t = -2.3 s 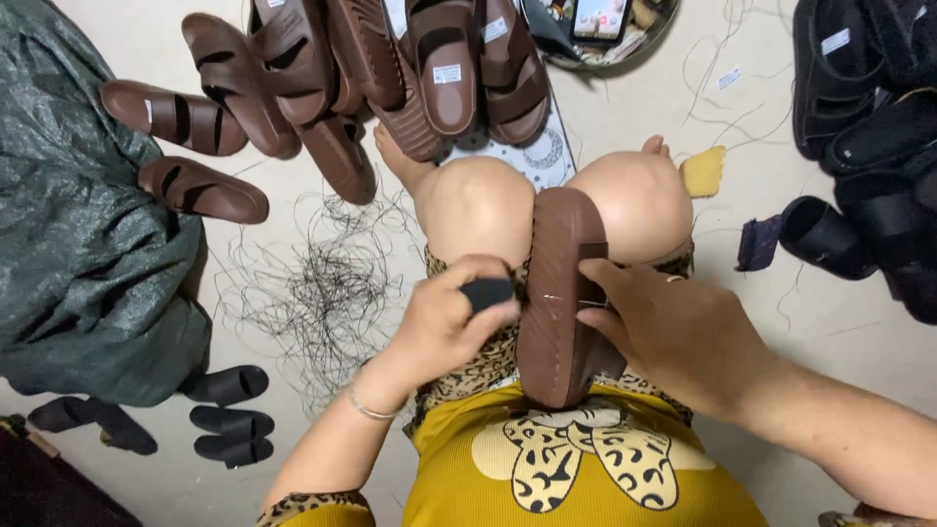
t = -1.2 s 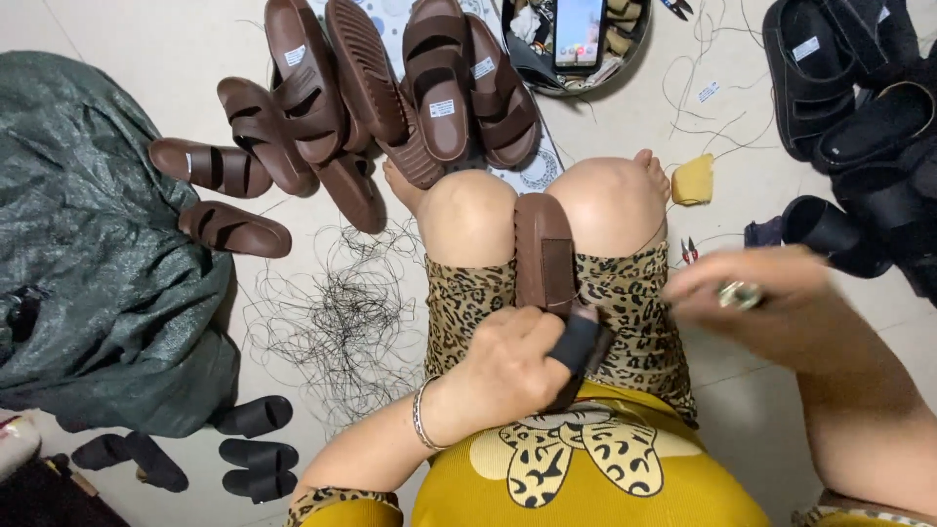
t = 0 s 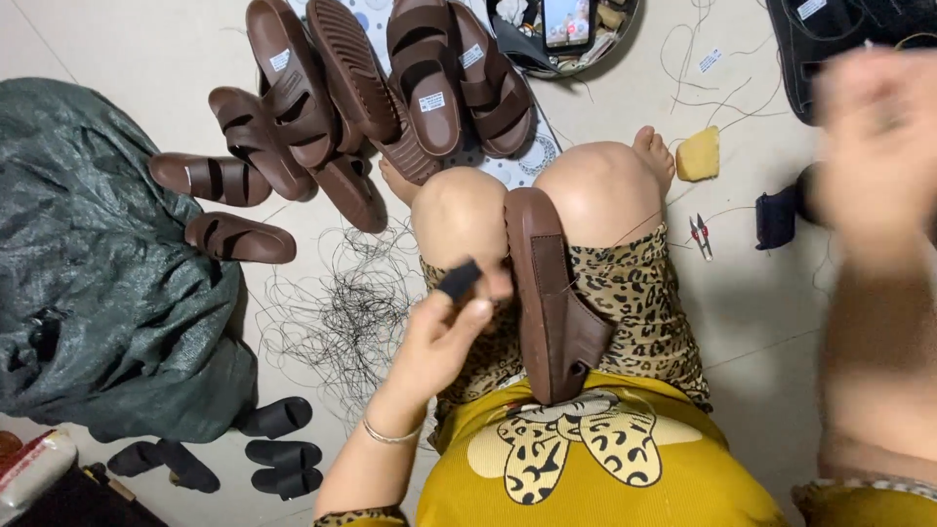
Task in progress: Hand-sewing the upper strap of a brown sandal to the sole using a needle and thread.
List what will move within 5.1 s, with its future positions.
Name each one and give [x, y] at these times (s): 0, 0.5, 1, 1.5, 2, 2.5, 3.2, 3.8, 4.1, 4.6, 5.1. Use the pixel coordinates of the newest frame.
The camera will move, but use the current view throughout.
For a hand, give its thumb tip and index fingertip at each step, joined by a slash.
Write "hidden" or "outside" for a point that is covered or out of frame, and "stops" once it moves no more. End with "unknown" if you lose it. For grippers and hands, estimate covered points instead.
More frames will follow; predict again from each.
brown sandal: [553, 297] [547, 289] [547, 289] [552, 279] [554, 261] [554, 260] [549, 293] [550, 301] [548, 296] stops
sewing awl: [878, 117] [616, 316] [761, 184] [650, 92] [660, 59] [657, 59] [702, 196] [613, 286] [620, 290] [550, 278] [575, 283]
dark sewing thread: [622, 242] [480, 243] [458, 252] [637, 217] [637, 217] [637, 217] [640, 218] [629, 221] [629, 221] [610, 215] [587, 207]
left hand: [485, 310]/[484, 294] [433, 184]/[433, 176] [329, 155]/[313, 180] [499, 267]/[489, 226] [497, 257]/[492, 232] [502, 252]/[488, 226] [516, 281]/[498, 226] [541, 324]/[517, 214] [544, 320]/[521, 213] [544, 310]/[514, 212] [502, 296]/[513, 292]
right hand: [778, 113]/[767, 119] [614, 343]/[614, 335] [721, 175]/[733, 119] [642, 89]/[624, 65] [619, 64]/[575, 40] [614, 64]/[576, 32] [710, 181]/[692, 147] [618, 305]/[568, 288] [627, 319]/[575, 281] [566, 284]/[572, 279] [574, 296]/[553, 245]

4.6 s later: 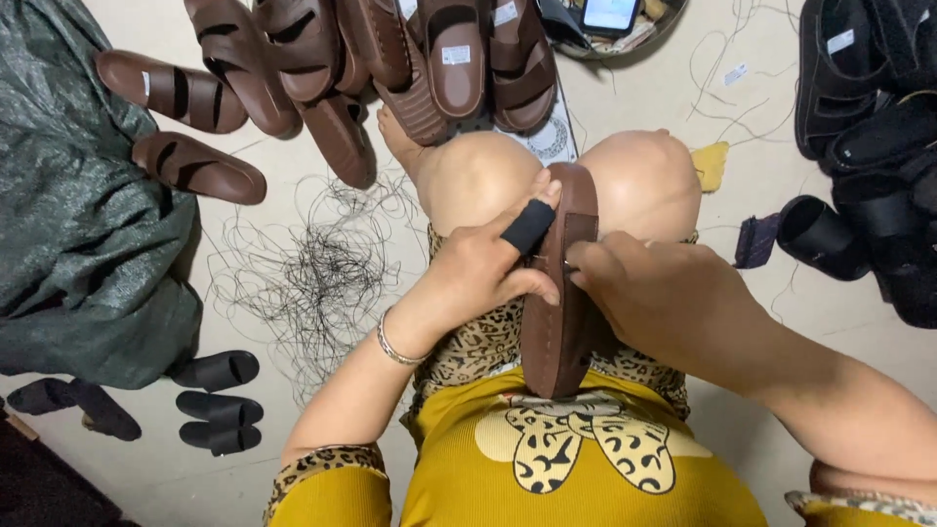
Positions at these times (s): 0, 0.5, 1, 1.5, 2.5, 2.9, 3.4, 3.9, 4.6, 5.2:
sewing awl: [575, 268] [610, 278] [718, 283] [672, 304] outside [678, 310] [816, 228] [645, 274] [604, 263] [780, 276]
dark sewing thread: [663, 212] [654, 197] [501, 248] [539, 252] [674, 272] [612, 147] [512, 208] [685, 160] [685, 160] [583, 243]
left hand: [562, 300]/[554, 191] [538, 281]/[549, 277] [451, 246]/[430, 191] [407, 226]/[376, 175] [436, 238]/[448, 243] [336, 2]/[394, 37] [341, 121]/[314, 134] [564, 300]/[566, 179] [562, 298]/[549, 206] [523, 256]/[517, 260]
right hand: [591, 277]/[599, 273] [605, 291]/[594, 234] [694, 304]/[663, 266] [633, 312]/[634, 322] [907, 186]/[916, 154] [666, 352]/[634, 349] [795, 217]/[807, 161] [641, 301]/[596, 265] [597, 276]/[586, 244] [754, 291]/[708, 247]

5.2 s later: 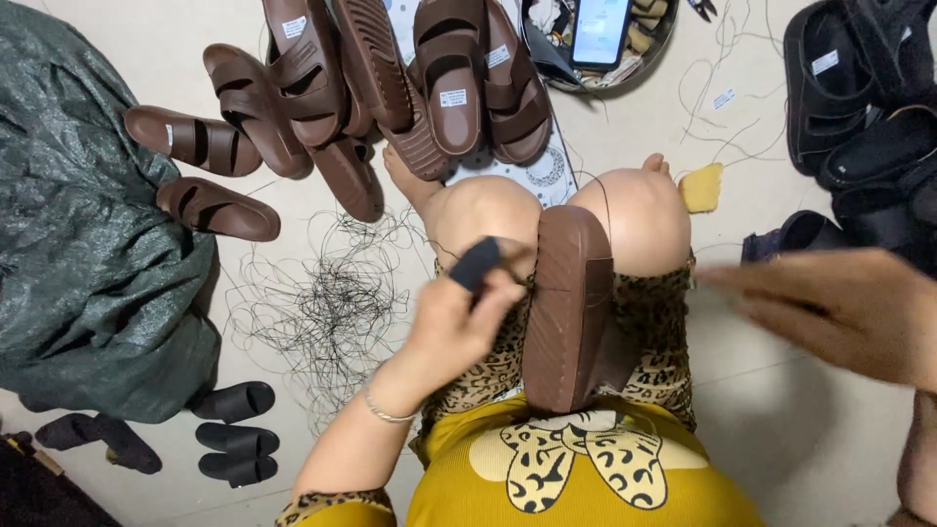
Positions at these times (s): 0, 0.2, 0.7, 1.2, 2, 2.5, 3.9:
brown sandal: [570, 309] [574, 309] [584, 317] [588, 321] [584, 314] [584, 314] [573, 306]
sewing awl: [769, 297] [676, 294] [694, 305] [664, 319] [605, 340] [698, 316] [638, 284]
dark sewing thread: [564, 285] [613, 271] [641, 300] [635, 318] [548, 359] [606, 299] [450, 237]
left hand: [519, 289]/[513, 293] [545, 310]/[514, 303] [608, 325]/[573, 313] [604, 312]/[574, 315] [527, 451]/[501, 452] [525, 307]/[563, 292] [564, 318]/[569, 205]
right hand: [746, 312]/[699, 270] [639, 312]/[618, 295] [644, 324]/[623, 291] [618, 334]/[613, 303] [560, 343]/[538, 328] [642, 317]/[637, 308] [646, 309]/[598, 283]

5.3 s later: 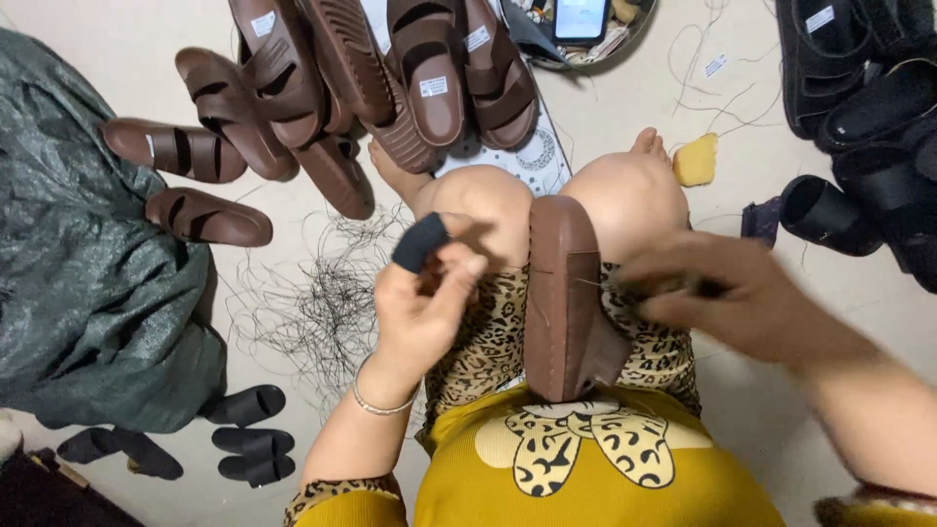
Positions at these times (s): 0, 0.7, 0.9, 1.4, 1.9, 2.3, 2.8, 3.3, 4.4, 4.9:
sewing awl: [681, 287] [706, 291] [613, 324] [688, 288] [666, 269] [659, 262] [628, 267] [570, 259] [673, 297] [730, 315]
dark sewing thread: [520, 269] [628, 298] [559, 342] [603, 278] [481, 215] [639, 214] [646, 210] [646, 210] [497, 261] [410, 289]
left hand: [479, 265]/[471, 233] [611, 355]/[590, 370] [594, 452]/[588, 434] [497, 285]/[535, 275] [314, 39]/[348, 52] [487, 229]/[466, 151] [553, 302]/[550, 198] [558, 296]/[548, 199] [413, 243]/[405, 245] [161, 279]/[176, 303]
right hand: [661, 313]/[643, 287] [670, 296]/[637, 299] [585, 332]/[556, 317] [648, 281]/[638, 264] [660, 232]/[649, 280] [653, 298]/[606, 255] [651, 293]/[585, 264] [593, 292]/[583, 249] [646, 323]/[616, 287] [668, 331]/[645, 318]

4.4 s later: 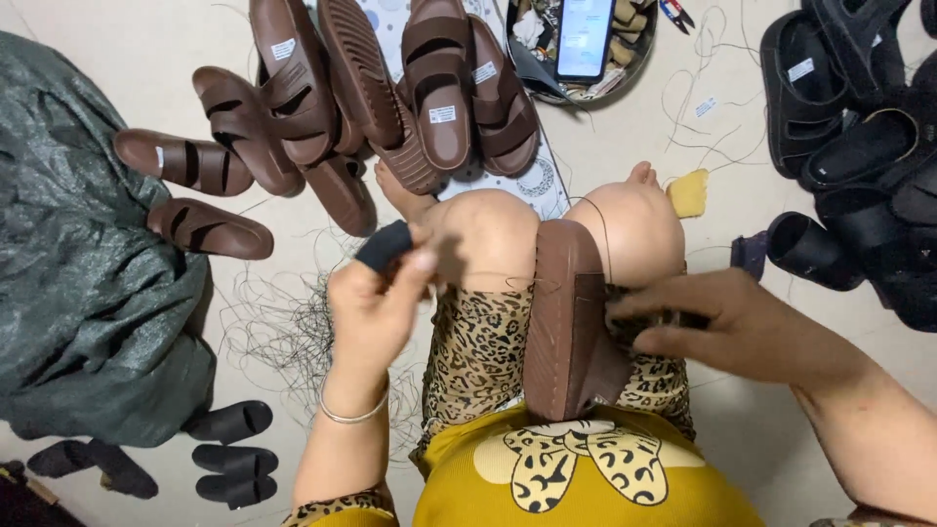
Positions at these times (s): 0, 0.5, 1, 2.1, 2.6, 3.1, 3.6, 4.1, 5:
sewing awl: [674, 318] [729, 335] [661, 318] [622, 303] [630, 305] [760, 421] [666, 331] [703, 307] [627, 318]
dark sewing thread: [505, 278] [419, 302] [465, 287] [475, 274] [475, 273] [507, 287] [491, 275] [612, 271] [539, 284]
left hand: [427, 257]/[418, 259] [168, 285]/[180, 309] [310, 268]/[265, 253] [417, 276]/[388, 305] [425, 281]/[392, 251] [478, 307]/[478, 269] [364, 278]/[339, 258] [575, 306]/[565, 335] [493, 283]/[488, 262]
right hand: [647, 342]/[619, 307] [671, 349]/[647, 337] [604, 320]/[605, 337] [627, 311]/[597, 278] [602, 298]/[579, 272] [718, 410]/[696, 393] [603, 344]/[628, 282] [671, 287]/[648, 281] [643, 338]/[622, 337]

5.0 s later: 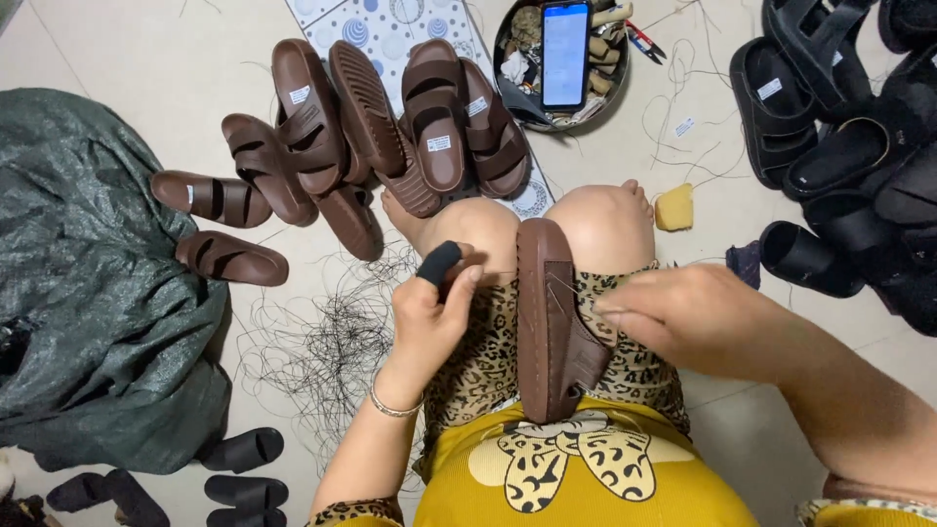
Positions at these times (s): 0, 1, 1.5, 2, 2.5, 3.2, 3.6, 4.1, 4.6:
sewing awl: [603, 303] [625, 268] [616, 304] [684, 225] [588, 276] [594, 259] [547, 270] [568, 258] [647, 261]
dark sewing thread: [520, 274] [565, 261] [550, 266] [542, 271] [541, 286] hidden hidden [521, 268] [511, 262]
left hand: [476, 272]/[472, 254] [503, 295]/[497, 292] [509, 273]/[495, 228] [420, 238]/[411, 248] [528, 307]/[523, 222] [538, 305]/[530, 227] [548, 299]/[532, 252] [522, 279]/[520, 277] [450, 245]/[448, 221]
right hand: [617, 319]/[601, 322] [596, 262]/[585, 216] [589, 306]/[572, 310] [634, 224]/[629, 214] [613, 291]/[552, 262] [644, 264]/[568, 265] [577, 268]/[565, 252] [569, 272]/[567, 246] [619, 282]/[602, 262]

